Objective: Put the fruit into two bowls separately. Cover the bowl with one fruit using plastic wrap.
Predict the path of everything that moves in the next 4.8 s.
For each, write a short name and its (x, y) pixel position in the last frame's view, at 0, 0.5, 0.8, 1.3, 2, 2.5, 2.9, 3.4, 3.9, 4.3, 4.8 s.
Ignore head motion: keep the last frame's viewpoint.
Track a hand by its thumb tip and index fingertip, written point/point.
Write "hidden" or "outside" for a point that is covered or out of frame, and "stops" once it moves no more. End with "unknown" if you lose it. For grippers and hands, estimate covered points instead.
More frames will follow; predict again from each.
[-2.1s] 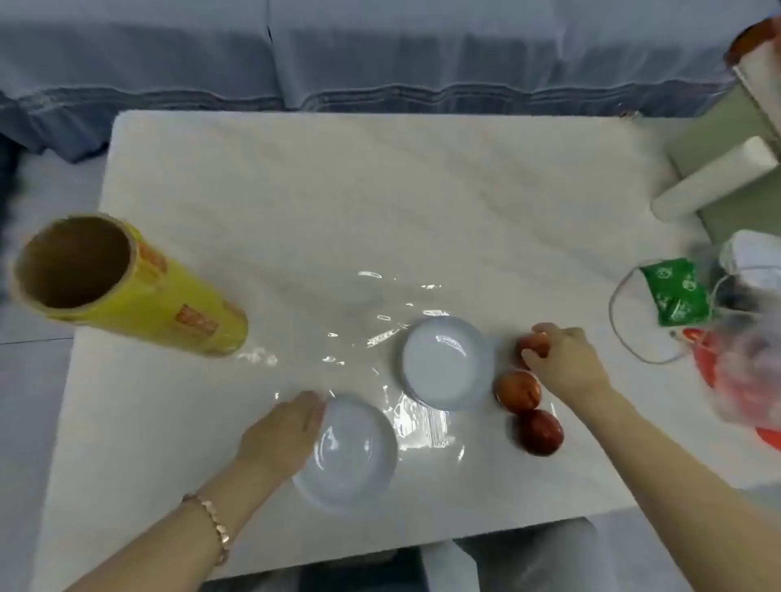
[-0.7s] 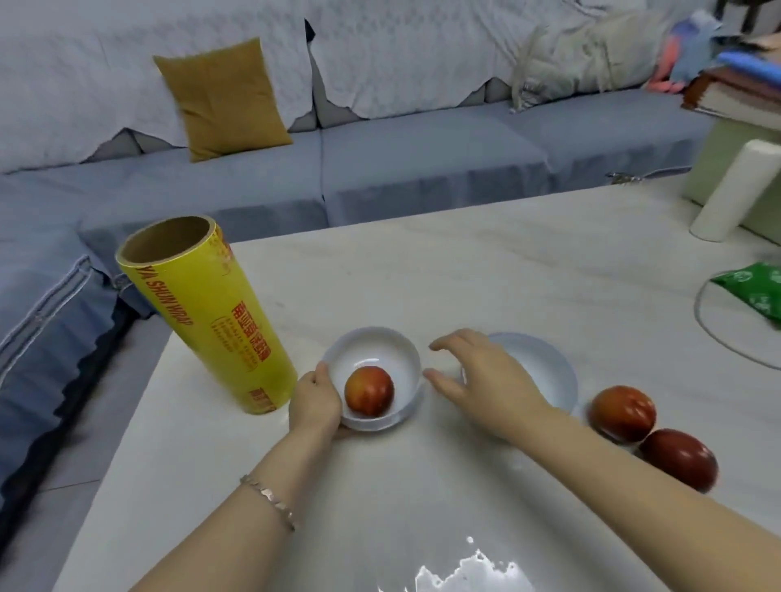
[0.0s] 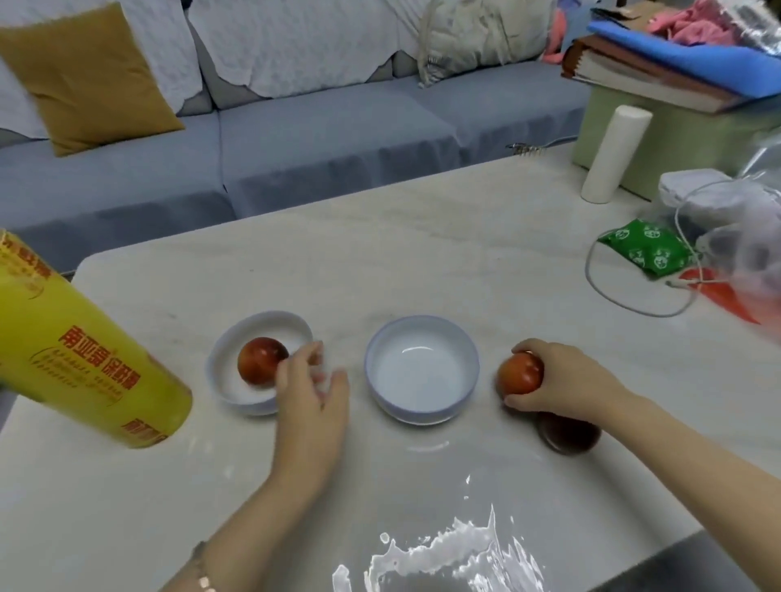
small pale blue bowl: (260, 361) (260, 361) (260, 361) (260, 361) (260, 361) (260, 361) (258, 362) (224, 440) (109, 507) stops
blue-rimmed bowl: (422, 369) (393, 399) (382, 402) (382, 402) (382, 402) (379, 401) (421, 337) stops
red and yellow nectarine: (262, 361) (262, 361) (262, 361) (262, 361) (262, 361) (262, 361) (257, 365) (254, 430) (242, 452) stops
orange-red nectarine: (520, 375) (391, 376) (349, 406) (363, 410) (356, 408) (348, 409) (396, 340) (392, 332) stops
dark red nectarine: (569, 432) (569, 432) (569, 432) (552, 409) (386, 400) (396, 394) (437, 335) (430, 334) stops
yellow plastic wrap roll: (76, 356) (76, 356) (76, 356) (76, 356) (76, 356) (76, 356) (76, 356) (76, 356) (66, 345) (23, 442) (105, 517)
left hand: (344, 367)/(326, 346) (348, 411)/(359, 377) (335, 416)/(339, 372) (375, 409)/(381, 382) (373, 409)/(370, 380) (268, 412)/(233, 389) (238, 393)/(222, 363) (227, 465)/(220, 419) (94, 339)/outside outside (95, 454)/(80, 377)
right hand: (502, 399)/(510, 348) (385, 409)/(367, 365) (348, 440)/(333, 389) (529, 440)/(539, 395) (390, 407)/(381, 380) (419, 422)/(411, 412) (461, 354)/(452, 357) (384, 408)/(379, 420) (236, 375)/(212, 376) (78, 367)/(57, 341) (124, 366)/(124, 355)

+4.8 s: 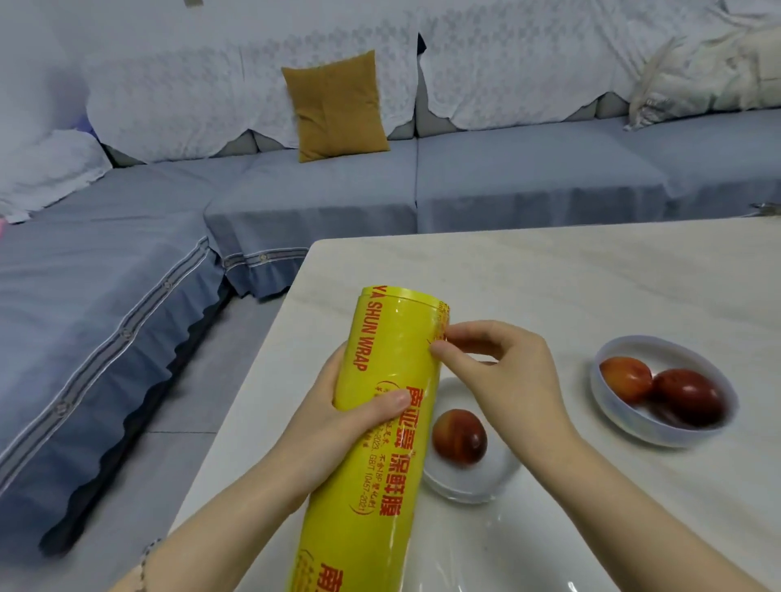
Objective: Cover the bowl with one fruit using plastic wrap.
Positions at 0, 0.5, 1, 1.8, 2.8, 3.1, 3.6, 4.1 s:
yellow plastic wrap roll: (372, 449) (371, 460) (392, 450) (446, 455) (413, 446) (413, 438) (421, 405) (417, 379)
clear plastic wrap sheet: hidden (460, 367) (462, 379) (517, 377) (505, 377) (499, 382) (489, 380) (479, 388)
left hand: (410, 398)/(382, 335) (438, 429)/(376, 336) (460, 413)/(374, 321) (489, 470)/(416, 327) (455, 417)/(414, 328) (458, 400)/(411, 320) (454, 352)/(404, 307) (442, 328)/(390, 294)
right hand: (427, 337)/(433, 329) (467, 352)/(465, 367) (424, 404)/(464, 436) (514, 363)/(512, 379) (498, 384)/(498, 420) (459, 438)/(468, 436) (473, 413)/(469, 401) (469, 388)/(481, 405)

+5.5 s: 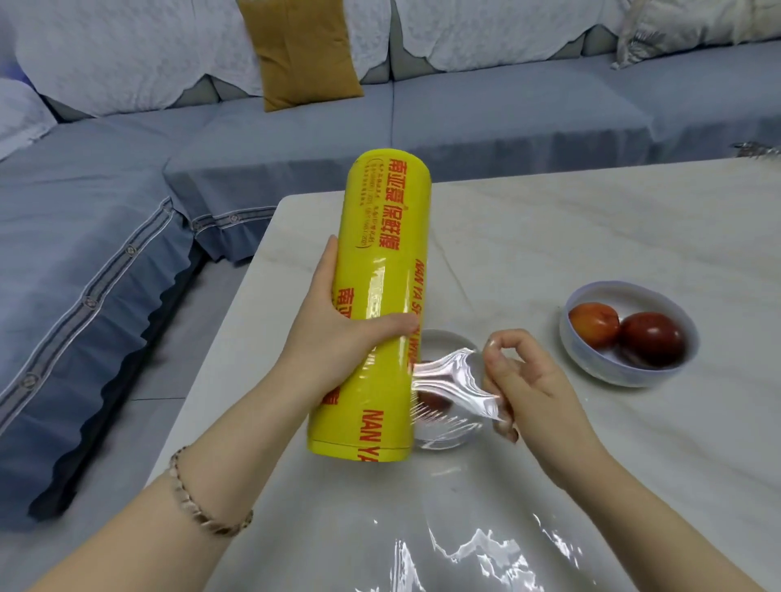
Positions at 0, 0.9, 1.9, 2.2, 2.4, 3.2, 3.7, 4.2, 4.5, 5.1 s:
yellow plastic wrap roll: (372, 308) (436, 349) (419, 377) (399, 383) (393, 392) (387, 368) (395, 367) (411, 353) (398, 366) (398, 369)
clear plastic wrap sheet: (449, 378) (491, 374) (486, 395) (464, 388) (453, 395) (462, 361) (471, 393) (471, 384) (456, 387) (451, 389)
left hand: (418, 306)/(340, 227) (483, 325)/(423, 269) (475, 352)/(423, 263) (447, 372)/(410, 281) (434, 369)/(410, 288) (437, 337)/(390, 260) (463, 323)/(382, 251) (467, 334)/(407, 246) (453, 342)/(394, 260) (430, 321)/(401, 264)
right hand: (483, 343)/(486, 356) (498, 316)/(488, 337) (518, 332)/(508, 328) (485, 356)/(481, 366) (463, 362)/(460, 363) (519, 298)/(499, 317) (511, 324)/(514, 334) (526, 362)/(519, 365) (501, 372)/(495, 377) (491, 375)/(477, 395)

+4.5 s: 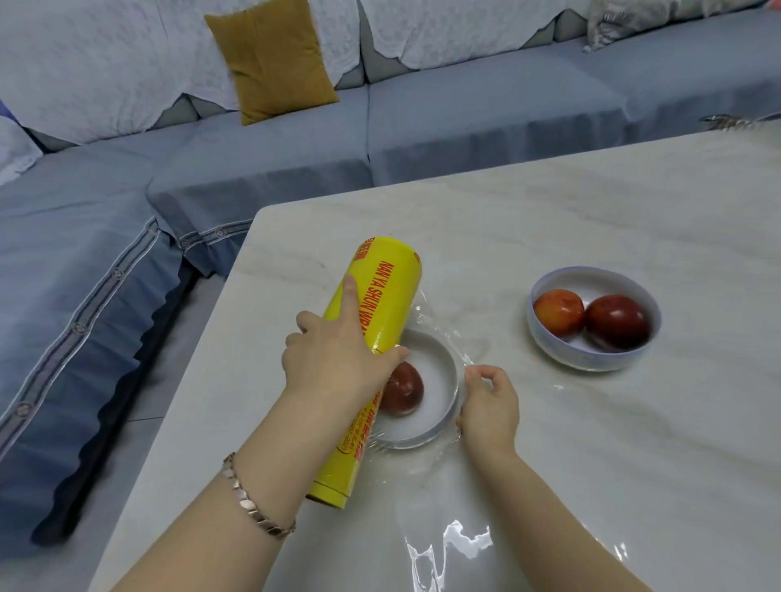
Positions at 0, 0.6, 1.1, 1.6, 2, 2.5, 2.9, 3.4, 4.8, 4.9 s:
small pale blue bowl: (412, 388) (407, 385) (386, 396) (385, 397) (425, 403) (444, 405) stops
red and yellow nectarine: (402, 388) (402, 388) (402, 388) (386, 395) (423, 407) stops
yellow plastic wrap roll: (356, 369) (358, 372) (319, 387) (301, 401) (301, 434) (330, 444) (330, 441) (334, 437) (332, 441) (328, 442)
clear plastic wrap sheet: (425, 385) (418, 387) (408, 391) (402, 397) (421, 409) (445, 420) (443, 427) (441, 426) stops
left hand: (409, 341)/(346, 263) (386, 321)/(356, 267) (368, 343)/(312, 303) (324, 351)/(289, 309) (348, 392)/(282, 327) (363, 374)/(315, 340) (360, 356)/(331, 311) (361, 357)/(338, 311) (341, 347)/(338, 306) (335, 347)/(325, 305)
right hand: (468, 367)/(461, 372) (454, 370)/(443, 391) (451, 368)/(457, 401) (454, 369)/(457, 398) (489, 369)/(499, 402) (494, 353)/(477, 317) (358, 342)/(381, 352) (374, 344)/(384, 334) (385, 332)/(397, 304) (372, 336)/(374, 312)

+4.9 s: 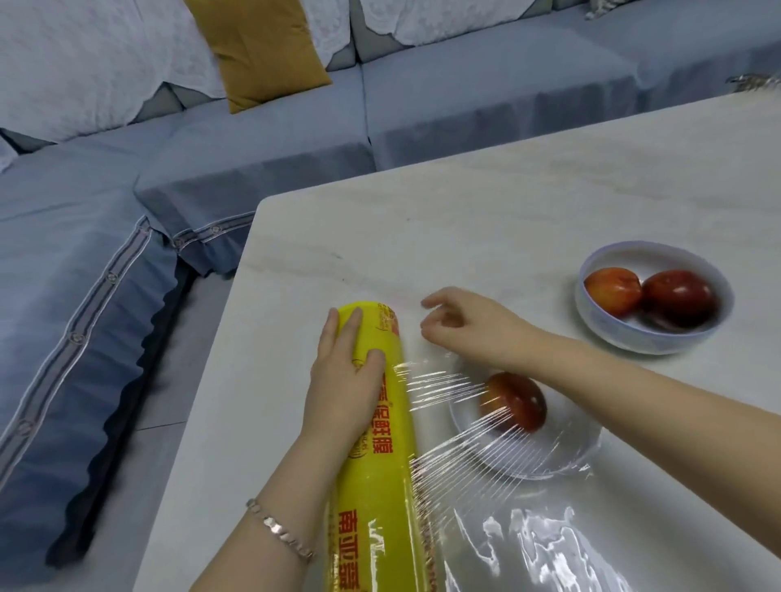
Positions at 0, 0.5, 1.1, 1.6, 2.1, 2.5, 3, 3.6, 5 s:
yellow plastic wrap roll: (375, 449) (369, 450) (375, 456) (372, 454) (373, 452) (370, 452) (366, 452) (363, 426) (356, 401)
clear plastic wrap sheet: (497, 421) (486, 427) (498, 430) (500, 433) (505, 416) (506, 421) (506, 418) (511, 411) (511, 402)
left hand: (374, 344)/(357, 298) (381, 343)/(349, 298) (394, 340)/(357, 298) (388, 341)/(354, 299) (389, 341)/(355, 298) (389, 342)/(352, 298) (385, 344)/(339, 307) (404, 392)/(342, 340) (391, 366)/(324, 317)
right hand: (416, 329)/(412, 303) (390, 389)/(417, 376) (406, 355)/(398, 356) (413, 384)/(399, 375) (410, 424)/(436, 425) (413, 411)/(399, 429) (426, 452)/(410, 466) (389, 457)/(424, 456) (387, 446)/(427, 451)

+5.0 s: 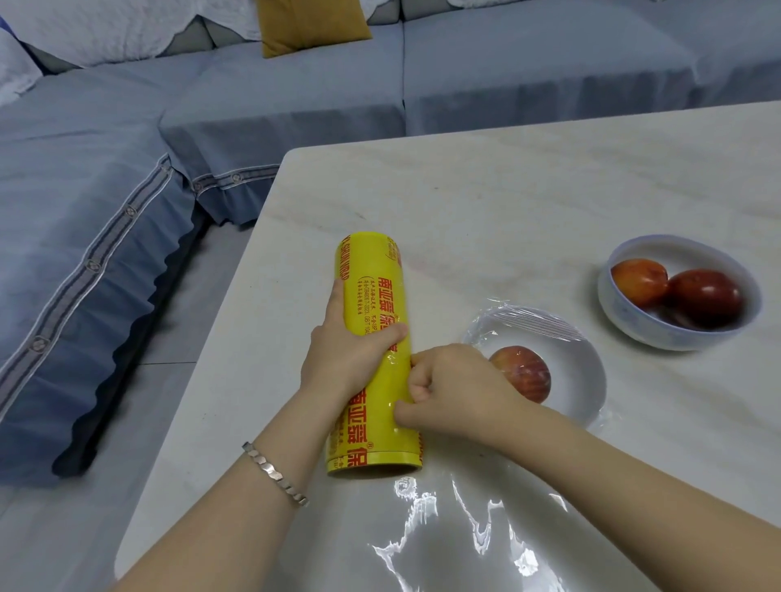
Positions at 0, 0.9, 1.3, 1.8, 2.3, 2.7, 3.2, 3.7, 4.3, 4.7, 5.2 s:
small pale blue bowl: (535, 372) (535, 372) (535, 372) (535, 372) (533, 380) (535, 379) (498, 388) stops
red and yellow nectarine: (521, 375) (521, 375) (521, 375) (521, 375) (519, 377) (523, 376) (492, 388) (509, 393) stops
yellow plastic wrap roll: (371, 354) (369, 355) (369, 354) (364, 354) (326, 208) (311, 209) (320, 205) stops
clear plastic wrap sheet: (525, 372) (533, 363) (531, 345) (523, 381) (523, 377) (523, 377) (491, 384) (491, 387) (495, 383) stops
left hand: (409, 325)/(346, 271) (403, 320)/(344, 275) (399, 319)/(339, 275) (390, 319)/(340, 277) (375, 230)/(285, 182) (372, 247)/(273, 204) (398, 319)/(372, 285) (447, 330)/(436, 335) (441, 308)/(435, 328) (427, 291)/(429, 308) (458, 296)/(447, 321)
right hand: (398, 398)/(438, 406) (465, 419)/(485, 436) (483, 428)/(474, 436) (515, 315)/(501, 308) (561, 318)/(568, 350) (563, 319)/(569, 350) (554, 397)/(543, 391) (464, 325)/(450, 321) (508, 268)/(503, 288) (476, 324)/(482, 328) (520, 255)/(518, 278)

